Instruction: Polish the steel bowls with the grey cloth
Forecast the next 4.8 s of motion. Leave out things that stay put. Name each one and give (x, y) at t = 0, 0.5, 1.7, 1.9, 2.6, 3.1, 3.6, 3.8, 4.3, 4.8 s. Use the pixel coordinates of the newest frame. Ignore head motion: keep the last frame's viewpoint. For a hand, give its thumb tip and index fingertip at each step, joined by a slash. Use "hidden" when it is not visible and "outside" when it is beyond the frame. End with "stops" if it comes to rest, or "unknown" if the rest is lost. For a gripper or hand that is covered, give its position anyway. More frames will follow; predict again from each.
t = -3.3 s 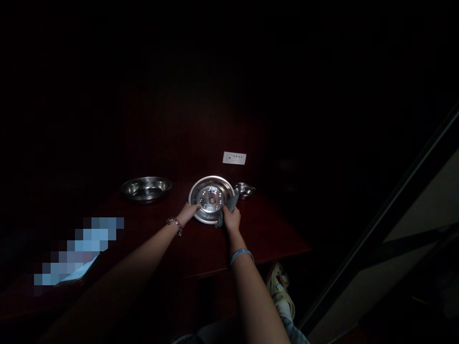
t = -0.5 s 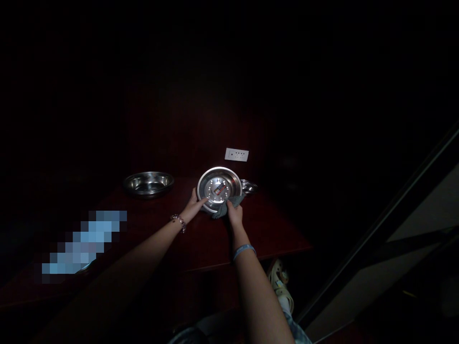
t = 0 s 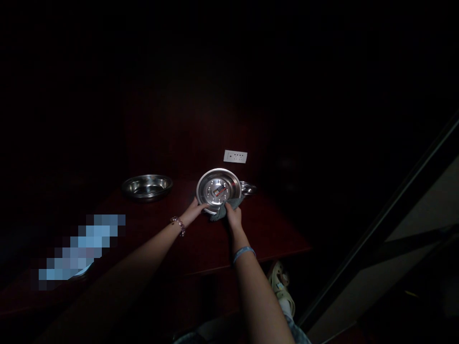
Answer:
left hand: (210, 203)/(207, 193) (201, 202)/(201, 195) (207, 200)/(204, 190) (206, 201)/(204, 194) (202, 200)/(201, 195) stops

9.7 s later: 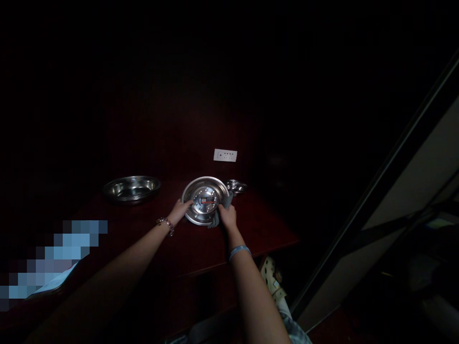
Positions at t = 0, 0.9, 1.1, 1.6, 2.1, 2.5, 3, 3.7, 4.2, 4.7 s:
left hand: (195, 201)/(193, 198) (196, 202)/(193, 198) (195, 203)/(193, 199) (194, 203)/(193, 200) (193, 203)/(193, 199) (193, 203)/(194, 199) (197, 201)/(194, 199) (195, 203)/(194, 198) (197, 194)/(196, 194) (205, 202)/(202, 200)

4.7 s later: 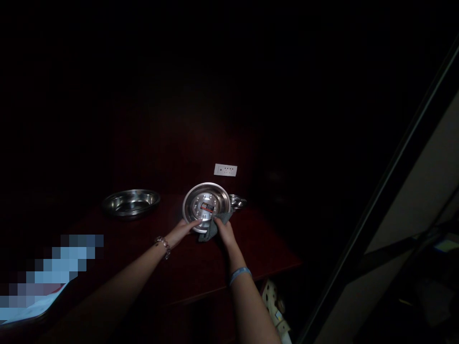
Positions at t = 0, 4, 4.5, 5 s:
grey cloth: (212, 227) (207, 223) (215, 217) (212, 211)
right hand: (214, 216)/(211, 214) (209, 220)/(201, 210) (222, 206)/(219, 201) (224, 201)/(222, 199)

